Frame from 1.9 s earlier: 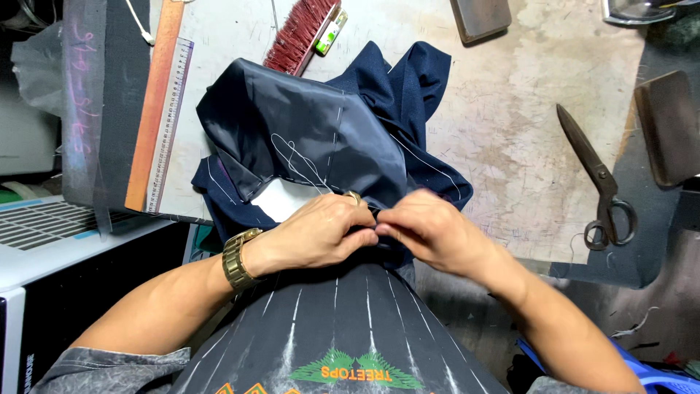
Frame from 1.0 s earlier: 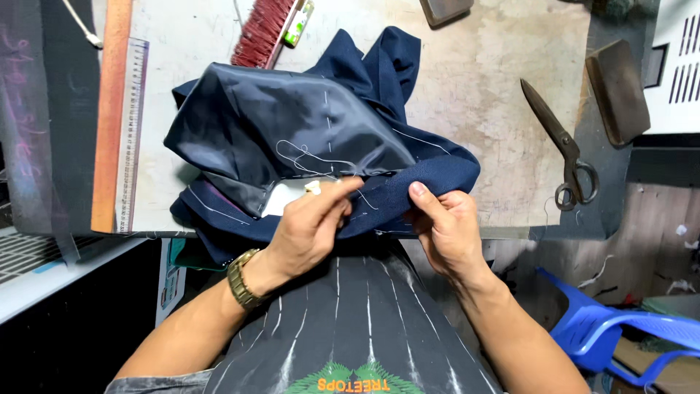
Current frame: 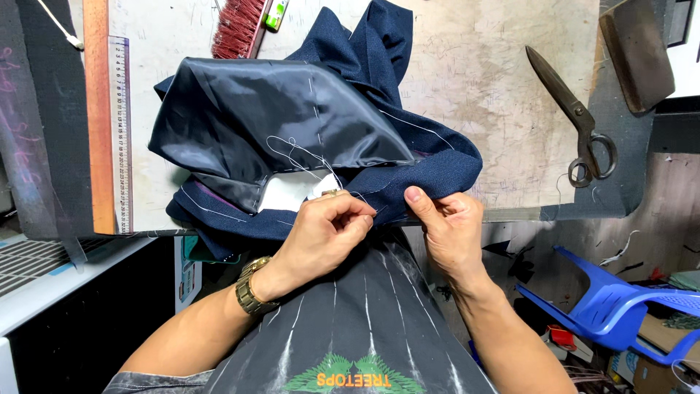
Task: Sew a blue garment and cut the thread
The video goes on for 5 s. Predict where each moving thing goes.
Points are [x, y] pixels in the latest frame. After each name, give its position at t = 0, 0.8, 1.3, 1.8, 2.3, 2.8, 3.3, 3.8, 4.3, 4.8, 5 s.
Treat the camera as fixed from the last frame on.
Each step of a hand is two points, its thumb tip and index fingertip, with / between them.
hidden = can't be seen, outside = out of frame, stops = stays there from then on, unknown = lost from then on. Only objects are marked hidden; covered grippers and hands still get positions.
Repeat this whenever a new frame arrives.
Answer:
navy blue lined garment: [320, 140] [319, 138] [316, 137] [319, 137] [317, 138] [300, 152] [282, 139] [292, 127] [297, 134] [297, 139] [295, 144]
needle with white thread: [339, 181] [334, 176] [327, 169] [297, 146] [280, 144] [256, 140] [258, 136] [262, 131] [269, 137] [274, 146] [281, 152]
left hand: [368, 218]/[372, 217] [374, 210]/[377, 211] [377, 204]/[382, 204] [195, 93]/[208, 109] [193, 134]/[211, 147] [220, 191]/[223, 185] [316, 172]/[311, 175] [323, 155]/[311, 174] [334, 172]/[321, 191] [343, 190]/[330, 204] [351, 209]/[340, 217]
right hand: [412, 192]/[412, 194] [403, 190]/[402, 192] [400, 198]/[399, 210] [405, 184]/[410, 204] [399, 200]/[408, 204] [380, 200]/[376, 188] [350, 164]/[341, 153] [340, 173]/[336, 157] [353, 189]/[345, 177] [361, 198]/[348, 187] [365, 213]/[367, 217]

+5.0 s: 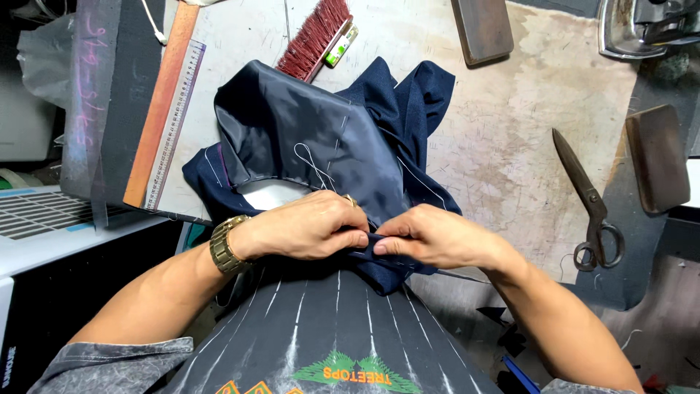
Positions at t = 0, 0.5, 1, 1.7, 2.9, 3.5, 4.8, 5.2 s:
navy blue lined garment: [330, 166] [321, 175] [320, 176] [345, 172] [351, 170] [351, 169] [339, 172] [338, 174]
needle with white thread: [317, 171] [323, 191] [350, 218] [369, 211] [382, 215] [382, 213] [352, 198] [355, 199]
left hand: [367, 236]/[355, 241] [372, 253]/[357, 249] [394, 271]/[385, 278] [366, 236]/[376, 219] [395, 253]/[401, 253] [398, 253]/[403, 252] [400, 229]/[399, 236] [401, 245]/[400, 251]
right hand: [378, 243]/[379, 247] [378, 247]/[386, 239] [400, 252]/[407, 273] [433, 231]/[428, 235] [431, 233]/[429, 227] [430, 235]/[426, 229] [406, 249]/[397, 261] [407, 239]/[396, 252]

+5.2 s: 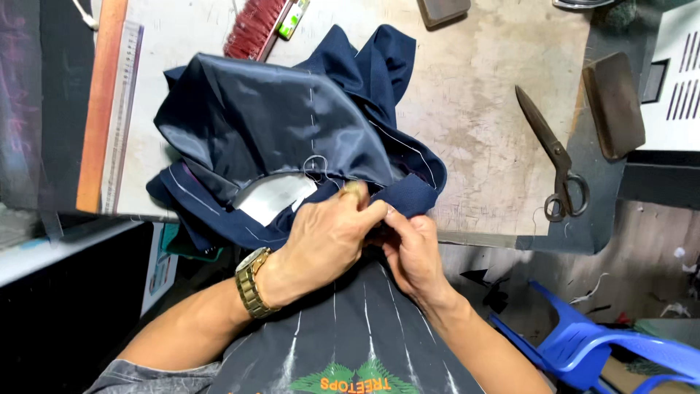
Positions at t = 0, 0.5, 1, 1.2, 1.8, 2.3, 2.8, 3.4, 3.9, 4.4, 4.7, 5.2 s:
navy blue lined garment: [306, 151] [306, 145] [306, 148] [308, 155] [311, 151] [315, 137] [317, 144] [310, 149] [338, 145] [289, 145] [307, 147] [317, 135]
needle with white thread: [325, 172] [227, 171] [340, 187] [308, 178] [311, 129] [274, 152] [283, 158] [298, 166] [322, 160] [343, 156] [374, 151] [389, 155]
left hand: [376, 214]/[377, 220] [21, 150]/[60, 173] [353, 229]/[335, 200] [321, 225]/[323, 208] [353, 163]/[345, 166] [356, 161]/[341, 175] [367, 190]/[348, 200] [387, 214]/[366, 213] [325, 86]/[326, 110] [389, 201]/[381, 183] [388, 201]/[403, 183] [402, 195]/[409, 195]
right hand: [384, 209]/[374, 224] [399, 189]/[384, 201] [395, 221]/[405, 208] [415, 199]/[403, 188] [386, 166]/[377, 154] [366, 179]/[362, 164] [381, 192]/[369, 188] [386, 215]/[417, 208] [410, 202]/[394, 185] [386, 173]/[386, 179] [426, 159]/[424, 161] [435, 154]/[431, 157]

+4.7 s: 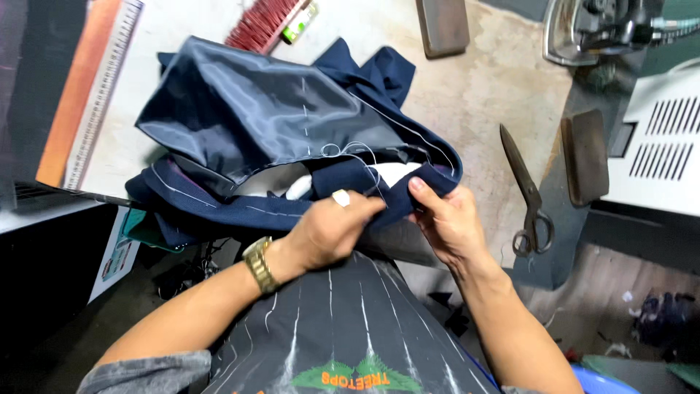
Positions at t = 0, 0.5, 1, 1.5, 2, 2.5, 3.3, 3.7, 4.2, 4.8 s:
navy blue lined garment: [295, 148] [306, 138] [305, 141] [302, 139] [304, 138] [301, 141] [301, 142] [304, 149] [399, 240] [254, 162]
needle with white thread: [361, 162] [375, 168] [372, 175] [368, 176] [364, 179] [359, 171] [350, 183] [255, 90] hidden hidden
left hand: [367, 213]/[385, 197] [382, 208]/[389, 209] [379, 214]/[384, 213] [377, 215]/[384, 210] [382, 208]/[385, 206] [380, 207]/[381, 210] [331, 122]/[334, 112] outside [583, 91]/[583, 82] unknown
right hand: [409, 177]/[407, 178] [418, 174]/[414, 176] [413, 176]/[408, 181] [414, 183]/[411, 186] [407, 175]/[396, 181] [404, 179]/[391, 186] [392, 200]/[385, 208] [394, 199]/[391, 211] [584, 281]/[569, 274] [342, 42]/[386, 39]

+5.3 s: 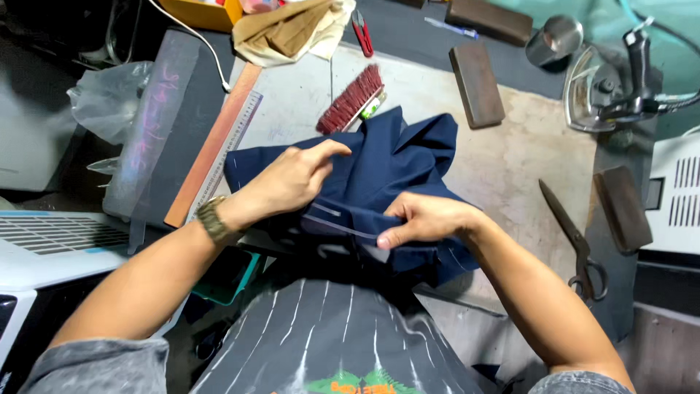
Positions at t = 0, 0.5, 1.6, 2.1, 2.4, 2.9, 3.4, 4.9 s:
navy blue lined garment: [366, 192] [386, 184] [383, 184] [377, 181] [377, 181] [373, 177] stops
needle with white thread: hidden hidden hidden hidden hidden [348, 176] [332, 165] [346, 172]
left hand: [331, 168]/[351, 161] [381, 220]/[360, 211] [373, 225]/[352, 221] [373, 233]/[350, 227] [373, 218]/[364, 218] [370, 199]/[370, 198] [370, 201]/[365, 208] [378, 215]/[376, 217]
right hand: [376, 251]/[403, 248] [408, 237]/[421, 228] [378, 216]/[369, 217] [376, 232]/[370, 233] [371, 250]/[367, 239] [383, 237]/[375, 205] [386, 237]/[380, 214] [396, 237]/[385, 218]

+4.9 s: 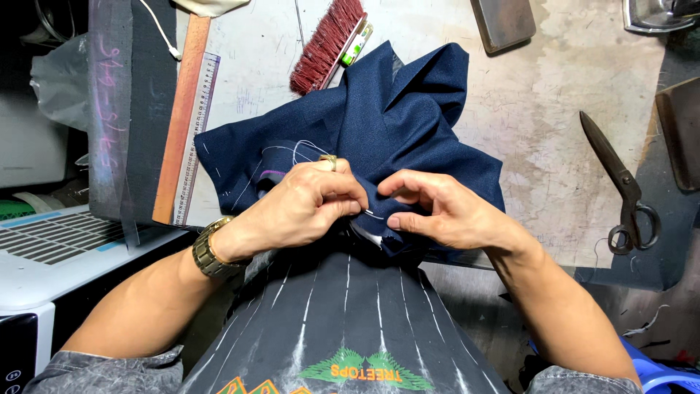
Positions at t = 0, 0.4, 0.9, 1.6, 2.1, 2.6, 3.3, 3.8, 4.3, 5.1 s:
needle with white thread: [317, 155] [317, 156] [317, 157] [323, 171] [296, 223] [342, 221] [389, 220] [393, 219] [403, 229] [408, 227]
left hand: [363, 204]/[361, 208] [367, 210]/[365, 216] [370, 215]/[366, 218] [379, 228]/[389, 226] [214, 227]/[224, 218] unknown
right hand: [392, 221]/[378, 199] [393, 225]/[382, 205] [393, 226]/[380, 204] [395, 221]/[386, 203] [394, 204]/[382, 186] [402, 216]/[394, 181] [420, 227]/[418, 200] [421, 225]/[415, 204] [420, 225]/[409, 208] [419, 209]/[407, 195]

